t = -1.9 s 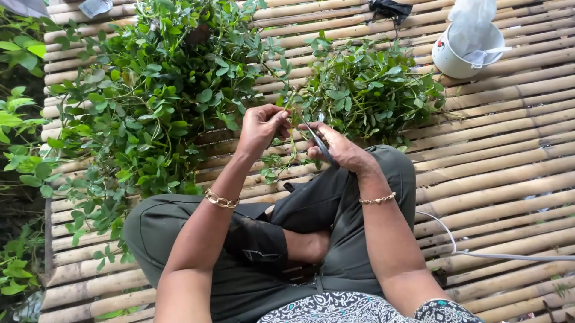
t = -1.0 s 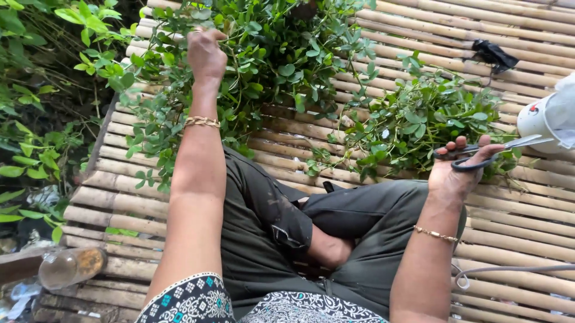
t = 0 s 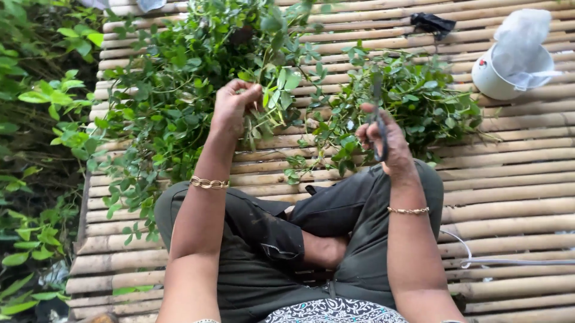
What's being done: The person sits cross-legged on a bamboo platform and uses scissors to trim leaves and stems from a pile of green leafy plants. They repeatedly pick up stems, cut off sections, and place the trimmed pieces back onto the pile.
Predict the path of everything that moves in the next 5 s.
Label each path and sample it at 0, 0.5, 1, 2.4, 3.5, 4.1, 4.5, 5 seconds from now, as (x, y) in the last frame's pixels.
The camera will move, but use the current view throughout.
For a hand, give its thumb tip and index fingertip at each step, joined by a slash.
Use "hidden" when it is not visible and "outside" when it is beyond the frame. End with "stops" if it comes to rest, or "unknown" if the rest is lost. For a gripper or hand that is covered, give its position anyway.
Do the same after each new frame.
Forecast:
black-handled scissors: (379, 121) (358, 121) (341, 129) (354, 130) (355, 137) (354, 135) (411, 115) (440, 112)
branched leafy stem: (274, 67) (304, 88) (308, 95) (341, 84) (330, 70) (349, 77) (440, 74) hidden
left hand: (260, 88)/(257, 88) (306, 102)/(302, 103) (310, 107)/(306, 105) (307, 113)/(304, 110) (292, 103)/(294, 101) (310, 109)/(307, 95) (258, 119)/(256, 123) (248, 164)/(244, 163)
right hand: (365, 128)/(365, 105) (345, 135)/(350, 107) (323, 144)/(331, 119) (335, 138)/(343, 114) (335, 147)/(340, 118) (335, 142)/(342, 119) (416, 106)/(406, 103) (434, 105)/(433, 99)

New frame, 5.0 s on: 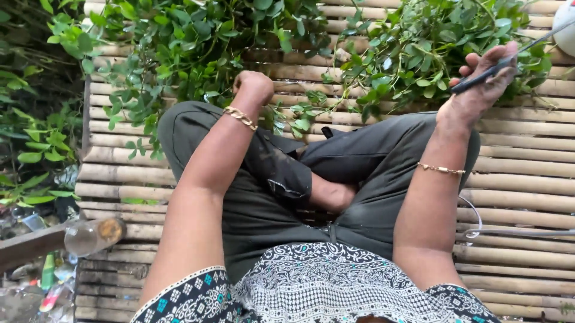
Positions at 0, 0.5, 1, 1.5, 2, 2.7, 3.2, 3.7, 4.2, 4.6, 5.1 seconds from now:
black-handled scissors: (505, 63) (436, 62) (364, 95) (362, 97) (464, 66) (427, 64) (371, 88) (360, 97) (354, 116) (353, 115) (348, 99)
leafy green sprig: hidden (302, 16) (325, 5) (343, 15) outside hidden hidden hidden hidden hidden hidden
thin green stem: hidden hidden hidden hidden hidden hidden outside (329, 26) hidden hidden hidden
left hand: (259, 97)/(255, 96) (299, 44)/(308, 47) (311, 39)/(310, 25) (327, 48)/(322, 36) (303, 24)/(305, 21) outside (300, 6)/(311, 8) (320, 38)/(325, 49) outside outside outside
right hand: (502, 51)/(501, 44) (412, 63)/(423, 36) (345, 107)/(346, 76) (344, 105)/(347, 83) (470, 44)/(458, 37) (428, 49)/(440, 26) (347, 99)/(357, 62) (342, 112)/(341, 80) (346, 131)/(331, 110) (338, 129)/(334, 104) (329, 115)/(330, 86)

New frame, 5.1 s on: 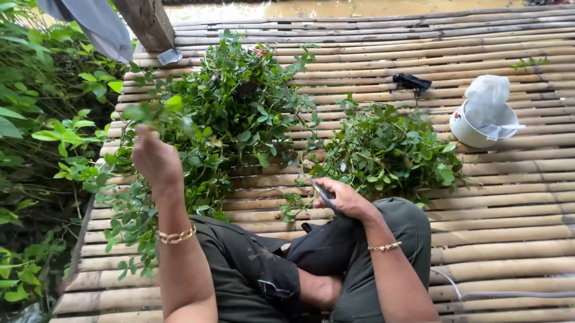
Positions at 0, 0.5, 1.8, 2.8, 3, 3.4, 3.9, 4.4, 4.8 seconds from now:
black-handled scissors: (322, 193) (330, 183) (337, 185) (340, 178) (337, 180) (342, 174) (344, 168) (365, 165) (335, 186)
short leafy sprig: (160, 111) (253, 134) hidden hidden hidden hidden hidden hidden hidden
long stem with yellowed leaves: hidden hidden hidden (247, 121) (248, 121) (247, 122) (251, 128) (267, 133) (273, 132)
left hand: (155, 139)/(154, 133) (258, 152)/(255, 150) (225, 160)/(225, 154) (204, 119)/(207, 115) (201, 121)/(202, 118) (198, 124)/(200, 124) (211, 124)/(214, 124) (226, 127)/(229, 126) (236, 130)/(237, 129)
right hand: (309, 207)/(306, 185) (318, 194)/(316, 171) (329, 189)/(323, 173) (334, 176)/(327, 164) (332, 186)/(325, 169) (334, 183)/(329, 163) (327, 185)/(335, 159) (348, 172)/(355, 153) (319, 191)/(319, 173)

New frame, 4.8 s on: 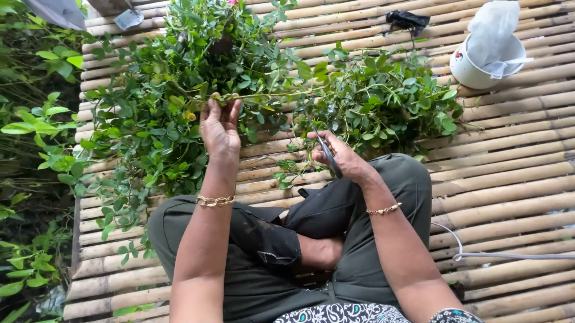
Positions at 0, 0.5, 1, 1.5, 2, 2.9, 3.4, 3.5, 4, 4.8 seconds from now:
black-handled scissors: (324, 148) (339, 132) (321, 133) (334, 126) (328, 133) (320, 141) (330, 137) (333, 133) (337, 128) (419, 112)
long stem with yellowed leaves: (252, 96) (264, 96) (264, 94) (269, 102) (252, 100) (270, 109) (269, 109) (277, 108) (278, 103) hidden
left hand: (210, 98)/(212, 97) (225, 97)/(234, 100) (241, 99)/(243, 103) (261, 102)/(262, 105) (260, 103)/(263, 107) (286, 114)/(278, 116) (254, 101)/(253, 97) (258, 106)/(259, 101) (262, 109)/(262, 107) (189, 92)/(191, 88)
right hand: (308, 156)/(307, 136) (324, 138)/(327, 121) (319, 147)/(307, 131) (326, 131)/(320, 123) (318, 141)/(314, 125) (310, 150)/(306, 138) (315, 144)/(314, 131) (319, 138)/(318, 126) (323, 140)/(322, 119) (422, 114)/(420, 96)

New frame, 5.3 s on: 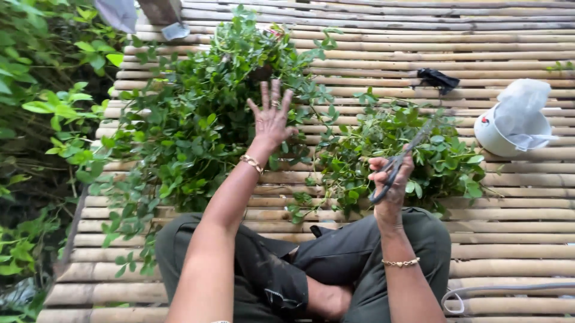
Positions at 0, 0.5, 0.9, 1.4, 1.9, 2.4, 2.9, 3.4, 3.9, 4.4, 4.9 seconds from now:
black-handled scissors: (402, 159) (332, 175) (340, 185) (324, 202) (330, 190) (399, 168) (416, 160) (401, 159) (380, 160) (369, 170) (364, 167)
forked leafy sprig: hidden (264, 111) (244, 120) (277, 134) (302, 129) (421, 125) hidden hidden hidden hidden hidden
long trailing leafy vine: hidden hidden hidden hidden hidden hidden (231, 56) (221, 59) (248, 233) (224, 227) (203, 222)
left hand: (297, 131)/(289, 93) (262, 118)/(264, 113) (251, 129)/(248, 126) (278, 147)/(272, 144) (305, 147)/(295, 146) (328, 153)/(312, 139) (249, 87)/(237, 64) (183, 72)/(200, 79) (244, 147)/(249, 143) unknown
right hand: (381, 172)/(407, 146) (316, 193)/(329, 155) (323, 190)/(329, 162) (318, 217)/(309, 191) (324, 203)/(318, 183) (388, 167)/(388, 154) (413, 166)/(405, 149) (398, 162)/(391, 146) (371, 165)/(371, 150) (355, 174)/(365, 154) (349, 175)/(357, 155)

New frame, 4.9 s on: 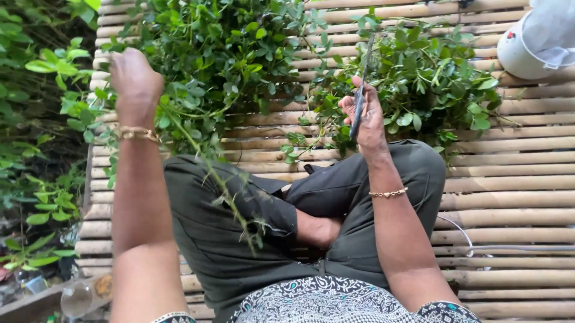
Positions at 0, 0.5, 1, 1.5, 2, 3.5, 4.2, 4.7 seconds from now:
black-handled scissors: (361, 92) (352, 93) (350, 97) (338, 107) (343, 98) (409, 82) (358, 107) (371, 98)
long trailing leafy vine: (202, 160) (202, 193) (197, 167) (226, 147) (237, 162) (251, 173) (251, 166) (247, 170)
left hand: (151, 84)/(150, 77) (233, 105)/(215, 108) (219, 56)/(225, 45) (255, 72)/(268, 66) (288, 93)/(300, 91) (298, 98)/(302, 90) (291, 102)/(295, 95) (276, 90)/(275, 77)
right hand: (343, 103)/(354, 80) (334, 102)/(346, 79) (336, 106)/(341, 82) (341, 132)/(319, 100) (345, 115)/(329, 94) (403, 86)/(395, 72) (347, 122)/(345, 97) (354, 111)/(357, 89)

